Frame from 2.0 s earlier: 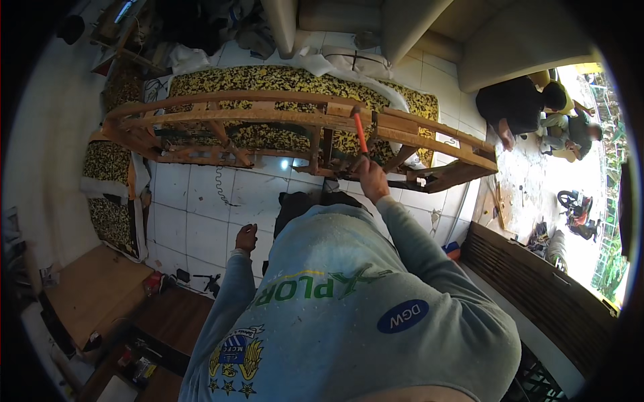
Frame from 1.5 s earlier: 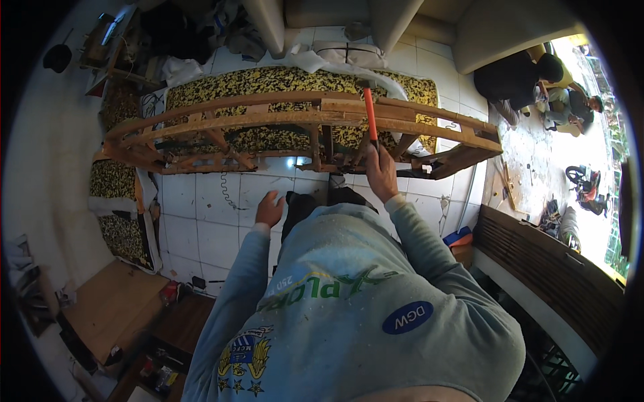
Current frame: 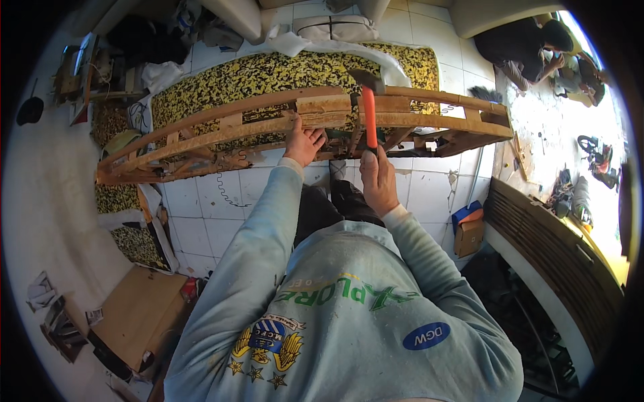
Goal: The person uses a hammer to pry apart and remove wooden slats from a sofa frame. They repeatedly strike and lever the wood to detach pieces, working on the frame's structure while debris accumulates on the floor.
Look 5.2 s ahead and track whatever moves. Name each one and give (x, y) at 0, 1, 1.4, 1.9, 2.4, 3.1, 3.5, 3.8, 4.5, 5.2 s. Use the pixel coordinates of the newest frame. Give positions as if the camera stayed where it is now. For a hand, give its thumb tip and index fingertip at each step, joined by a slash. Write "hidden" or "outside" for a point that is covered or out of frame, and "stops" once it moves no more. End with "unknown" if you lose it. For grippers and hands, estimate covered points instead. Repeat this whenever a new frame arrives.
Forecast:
hammer with orange handle: (369, 115) (297, 122) (250, 104) (207, 77) (190, 105) (200, 74) (207, 88) (249, 130) (155, 128) (163, 149)
left hand: (296, 114)/(309, 120) (211, 142)/(236, 135) (199, 140)/(226, 136) (197, 137)/(227, 135) (198, 137)/(220, 135) (210, 134)/(223, 133) (211, 133)/(225, 134) (215, 130)/(229, 133) (217, 208)/(219, 210) (174, 210)/(183, 213)
right hand: (366, 155)/(365, 151) (302, 160)/(308, 154) (245, 162)/(255, 157) (211, 133)/(220, 137) (203, 151)/(214, 155) (203, 132)/(203, 137) (213, 140)/(227, 144) (257, 156)/(268, 152) (154, 166)/(159, 164) (172, 161)/(179, 175)

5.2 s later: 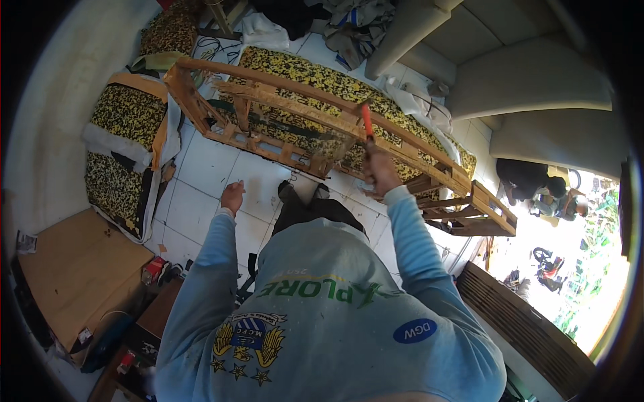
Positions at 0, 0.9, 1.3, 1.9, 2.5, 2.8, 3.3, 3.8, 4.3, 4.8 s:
hammer with orange handle: (367, 125) (415, 108) (398, 112) (360, 130) (388, 90) (379, 113) (467, 145) (463, 144) (430, 137) (430, 135)
left hand: (240, 178)/(243, 188) (256, 209)/(252, 212) (255, 207)/(250, 212) (260, 221)/(254, 222) (253, 200)/(254, 204) (251, 220)/(250, 224) (254, 227)/(251, 230) (311, 222)/(306, 225) (298, 239)/(294, 242) (311, 240)/(304, 243)
right hand: (370, 142)/(364, 158) (403, 141)/(394, 143) (390, 144)/(396, 139) (382, 152)/(385, 152) (385, 132)/(394, 132) (398, 139)/(404, 134) (447, 168)/(455, 164) (454, 167)/(457, 163) (446, 156)/(448, 151) (446, 159)/(447, 153)

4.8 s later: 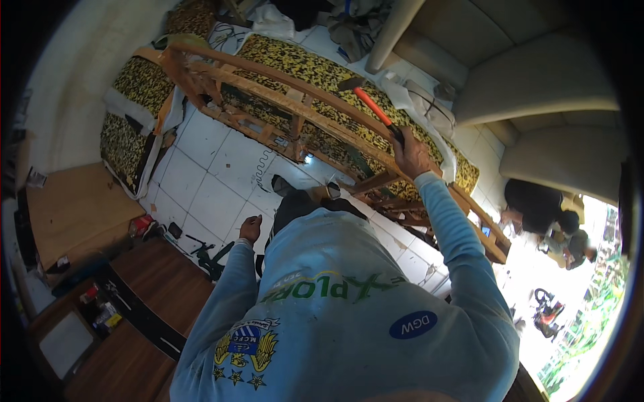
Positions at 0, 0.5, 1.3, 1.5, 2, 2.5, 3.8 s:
hammer with orange handle: (373, 108) (306, 99) (293, 61) (307, 90) outside (227, 15) (252, 67)
left hand: (260, 214)/(258, 218) (243, 212)/(241, 214) (249, 227)/(249, 230) (249, 224)/(247, 227) (244, 219)/(245, 225) (194, 210)/(197, 214) (204, 203)/(207, 208)
right hand: (393, 138)/(397, 131) (331, 110)/(338, 106) (316, 94)/(321, 85) (333, 101)/(339, 96) (260, 24)/(271, 16) (248, 36)/(255, 33) (273, 68)/(283, 66)

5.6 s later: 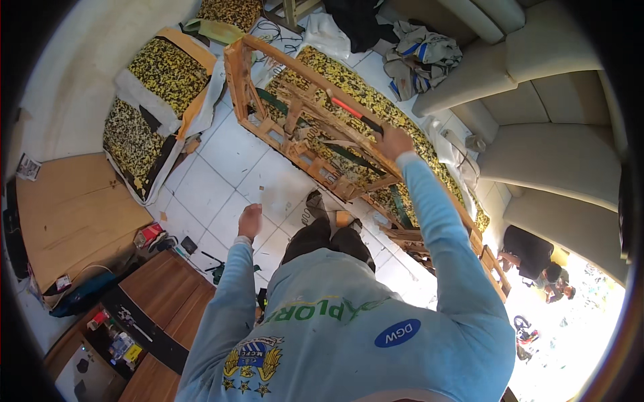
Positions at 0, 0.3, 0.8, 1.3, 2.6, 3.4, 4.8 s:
hammer with orange handle: (352, 112) (377, 128) (399, 181) (338, 104) (384, 149) (318, 186) (385, 146)
long wooden slat: (330, 121) (330, 121) (335, 134) (323, 134) (344, 128) (357, 152) (357, 152)
left hand: (261, 205)/(259, 206) (303, 139)/(303, 135) (317, 121)/(319, 124) (313, 129)/(307, 134) (343, 123)/(339, 127) (277, 248)/(274, 252) (273, 194)/(272, 198)
right hand: (374, 132)/(383, 129) (393, 165)/(400, 170) (403, 215)/(406, 218) (366, 133)/(374, 133) (398, 182)/(402, 190) (339, 211)/(344, 204) (381, 186)/(381, 189)

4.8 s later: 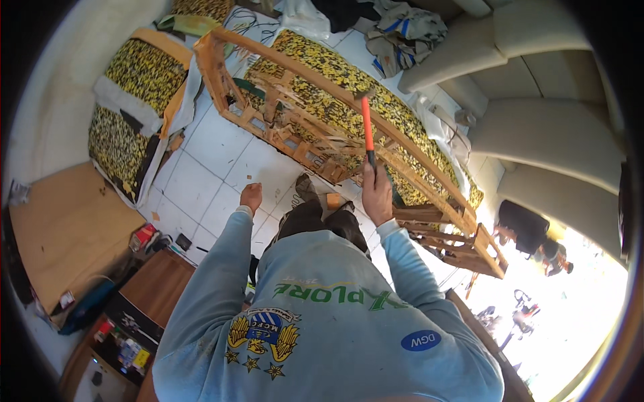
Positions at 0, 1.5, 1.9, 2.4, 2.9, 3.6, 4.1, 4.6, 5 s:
hammer with orange handle: (367, 127) (496, 215) (434, 192) (420, 218) (448, 230) (463, 222) (471, 234) (458, 243) (476, 249)
left hand: (260, 183)/(259, 187) (288, 190)/(280, 182) (294, 172)/(287, 165) (300, 178)/(294, 170) (312, 183)/(303, 177) (324, 196)/(317, 191) (307, 189)/(300, 184) (303, 189)/(298, 188) (346, 224)/(340, 223)
right hand: (366, 169)/(367, 171) (451, 217)/(449, 213) (424, 226)/(423, 229) (413, 242)/(409, 249) (432, 242)/(431, 244) (449, 242)/(444, 244) (454, 253)/(451, 254) (449, 257)/(449, 259) (463, 266)/(457, 267)

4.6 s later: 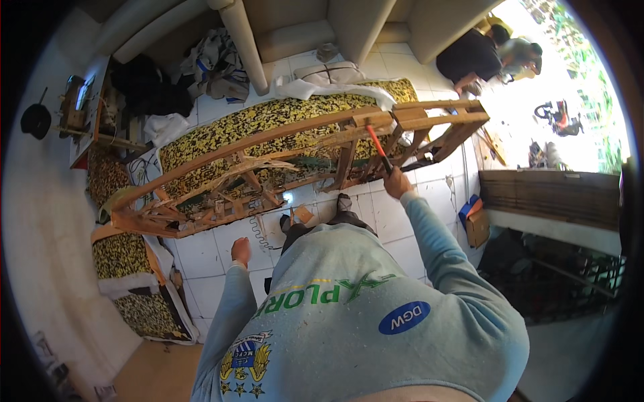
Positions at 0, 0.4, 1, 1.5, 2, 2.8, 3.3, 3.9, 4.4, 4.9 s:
hammer with orange handle: (377, 145) (399, 128) (393, 131) (350, 145) (399, 100) (327, 178) (320, 166) (341, 198) (365, 159) (337, 197)
short wooden strut: hidden hidden hidden hidden (247, 184) (264, 190) (270, 190) (268, 188) (285, 193) (285, 193)
left hand: (244, 238)/(245, 240) (294, 229)/(294, 232) (291, 217)/(282, 218) (298, 209)/(291, 210) (302, 197)/(289, 190) (253, 202)/(249, 192) (262, 194)/(257, 187) (250, 192)/(244, 186) (292, 143)/(286, 138) (335, 118)/(332, 124)
right hand: (384, 163)/(390, 164) (403, 156)/(403, 162) (406, 157)/(404, 163) (370, 164)/(374, 166) (401, 135)/(393, 144) (329, 188)/(325, 193) (321, 182)/(316, 187) (328, 196)/(329, 195) (351, 186)/(345, 192) (348, 185)/(344, 189)

